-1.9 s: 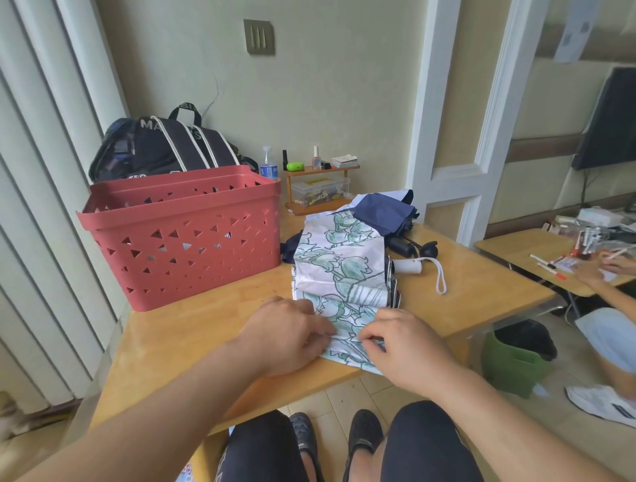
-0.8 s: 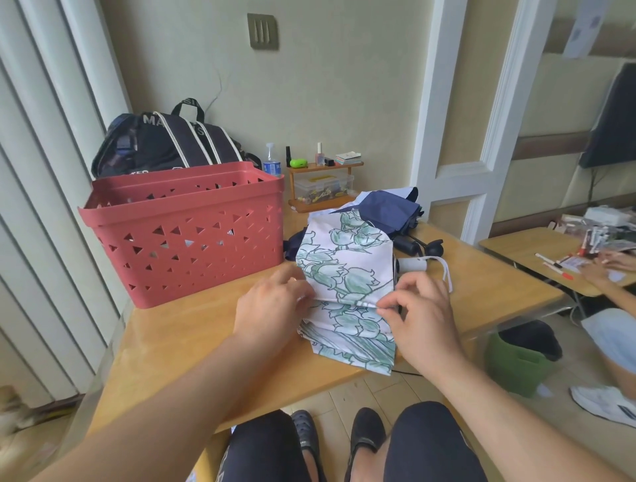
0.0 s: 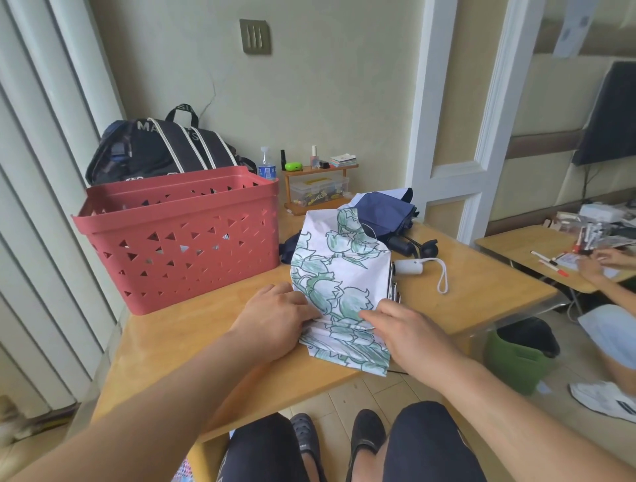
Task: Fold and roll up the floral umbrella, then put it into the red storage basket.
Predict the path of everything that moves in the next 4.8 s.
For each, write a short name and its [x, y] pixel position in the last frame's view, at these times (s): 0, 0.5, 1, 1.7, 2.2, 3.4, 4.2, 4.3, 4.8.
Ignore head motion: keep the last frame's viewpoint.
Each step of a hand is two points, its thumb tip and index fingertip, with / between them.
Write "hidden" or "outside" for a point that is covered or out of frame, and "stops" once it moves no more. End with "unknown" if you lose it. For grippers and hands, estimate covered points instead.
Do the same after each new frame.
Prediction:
left hand: [301, 317]/[317, 315] [357, 312]/[356, 283] [365, 324]/[373, 304] [325, 328]/[326, 300] [324, 333]/[330, 307] [315, 260]/[316, 263] [333, 297]/[306, 305] [318, 282]/[302, 303] [317, 302]/[299, 288]
right hand: [382, 334]/[360, 316] [379, 338]/[354, 326] [371, 288]/[367, 268] [358, 329]/[365, 287] [340, 314]/[346, 283] [373, 307]/[380, 297] [383, 295]/[375, 276] [383, 301]/[375, 281] [384, 315]/[376, 304]

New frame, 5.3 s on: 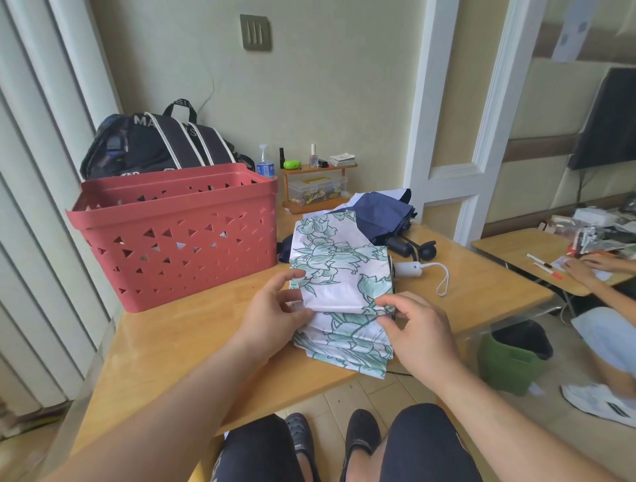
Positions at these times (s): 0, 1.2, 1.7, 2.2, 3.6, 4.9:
left hand: [312, 311]/[306, 276] [359, 302]/[354, 272] [365, 326]/[357, 288] [356, 339]/[347, 301] [307, 226]/[293, 222] [309, 281]/[306, 270]
right hand: [383, 321]/[375, 304] [381, 336]/[367, 336] [360, 303]/[368, 273] [372, 292]/[379, 300] [342, 328]/[346, 291] [373, 302]/[375, 293]

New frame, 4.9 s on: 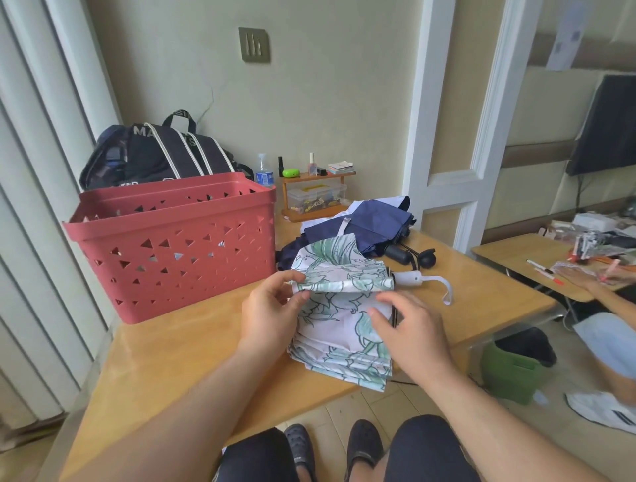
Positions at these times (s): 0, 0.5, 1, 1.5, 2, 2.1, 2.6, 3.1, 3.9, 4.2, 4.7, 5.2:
white and green floral umbrella: [343, 296] [342, 295] [340, 296] [340, 295] [342, 296] [342, 297] [341, 296] [341, 297] [343, 300] [344, 301] [345, 301] [347, 310]
left hand: [307, 290]/[304, 280] [310, 305]/[304, 293] [301, 320]/[311, 315] [311, 341]/[302, 318] [321, 305]/[323, 297] [336, 292]/[345, 274] [354, 325]/[352, 291] [353, 339]/[347, 302] [343, 353]/[333, 314] [318, 271]/[315, 269] [325, 260]/[302, 230] [316, 299]/[310, 275]
right hand: [372, 312]/[374, 302] [394, 307]/[387, 302] [380, 336]/[384, 338] [377, 324]/[367, 318] [385, 338]/[343, 321] [387, 339]/[344, 319] [368, 301]/[360, 303] [358, 331]/[361, 302] [344, 337]/[343, 306] [342, 340]/[333, 313] [340, 344]/[333, 314] [370, 316]/[374, 308]

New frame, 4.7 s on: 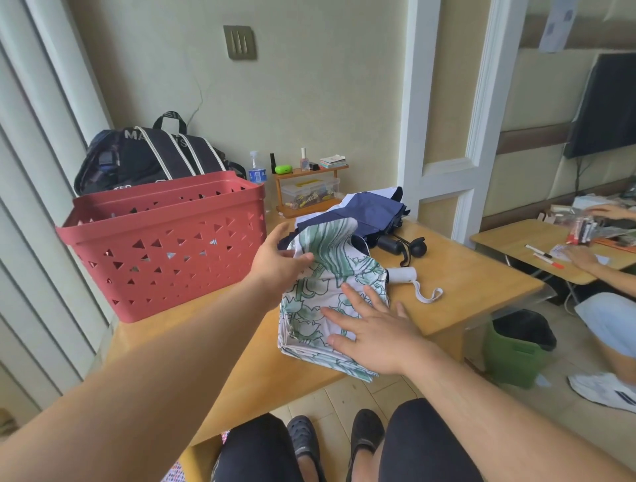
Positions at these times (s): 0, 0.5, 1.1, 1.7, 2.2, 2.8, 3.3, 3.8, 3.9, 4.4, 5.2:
left hand: [312, 253]/[290, 224] [305, 291]/[298, 268] [291, 305]/[291, 264] [294, 293]/[285, 273] [307, 289]/[295, 280] [309, 291]/[297, 278] [316, 298]/[299, 284] [308, 295]/[303, 274] [310, 306]/[307, 283] [305, 312]/[306, 300] [352, 319]/[339, 295]
right hand: [329, 334]/[323, 305] [358, 305]/[362, 298] [366, 317]/[363, 302] [367, 314]/[364, 296] [370, 308]/[368, 296] [368, 307]/[369, 297] [367, 310]/[367, 300] [369, 306]/[371, 292] [369, 306]/[372, 293] [373, 319]/[368, 303] [377, 329]/[373, 328]

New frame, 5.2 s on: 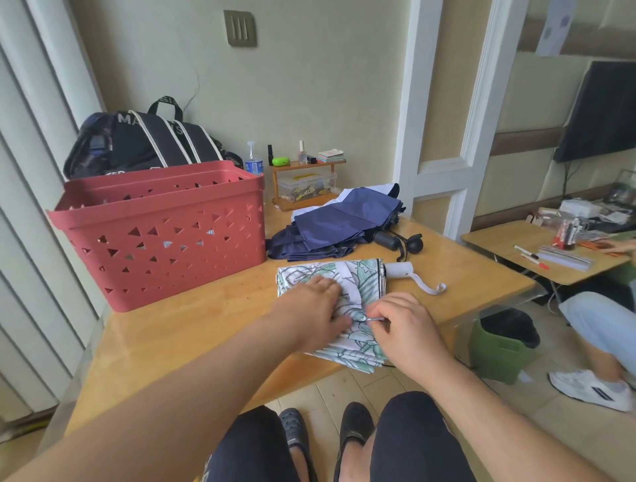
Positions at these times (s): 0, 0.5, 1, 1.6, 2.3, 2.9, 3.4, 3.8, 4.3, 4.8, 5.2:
white and green floral umbrella: [333, 295] [332, 293] [332, 295] [332, 298] [336, 301] [335, 301] [332, 289] [320, 231] [304, 229] [322, 217] [326, 217]
left hand: [350, 313]/[337, 289] [324, 313]/[335, 302] [307, 313]/[311, 303] [307, 324]/[339, 311] [341, 288]/[332, 263] [340, 300]/[316, 278] [336, 289]/[316, 258] [325, 234]/[301, 192] [287, 252]/[286, 196] [304, 225]/[301, 183] [303, 229]/[291, 194]
right hand: [374, 323]/[371, 322] [345, 303]/[354, 284] [355, 367]/[356, 361] [352, 270]/[342, 269] [363, 304]/[344, 298] [335, 294]/[340, 270] [340, 294]/[352, 258] [330, 225]/[338, 182] [312, 226]/[322, 179] [313, 236]/[320, 175] [342, 233]/[360, 188]

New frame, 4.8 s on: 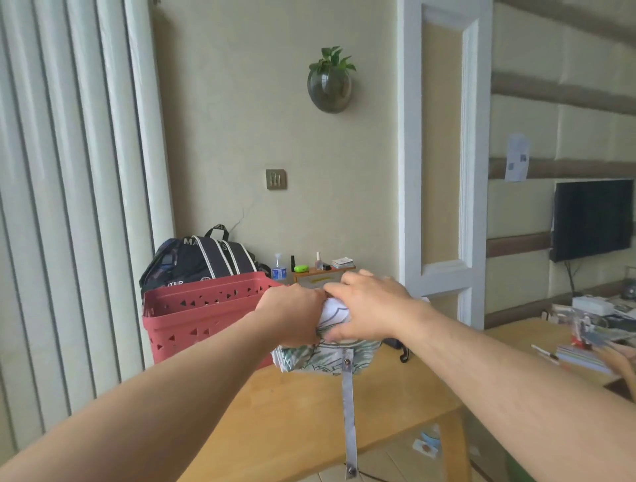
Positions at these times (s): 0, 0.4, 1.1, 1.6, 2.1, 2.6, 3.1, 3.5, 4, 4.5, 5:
white and green floral umbrella: [331, 324] [334, 324] [328, 336] [334, 332] [334, 336] [333, 334] [339, 327] [345, 317] [341, 324] [342, 324] [345, 318]
left hand: [319, 329]/[317, 300] [318, 333]/[310, 308] [303, 340]/[300, 316] [309, 344]/[300, 324] [318, 357]/[299, 330] [330, 338]/[322, 305] [309, 316]/[312, 306] [308, 336]/[310, 324] [323, 345]/[325, 311] [300, 322]/[307, 313] [309, 319]/[316, 313]
right hand: [325, 338]/[330, 295] [345, 335]/[356, 304] [353, 348]/[356, 328] [334, 335]/[334, 293] [361, 336]/[356, 304] [359, 337]/[354, 315] [365, 355]/[359, 331] [386, 331]/[373, 303] [369, 326]/[358, 307] [365, 342]/[363, 328] [350, 327]/[361, 298]

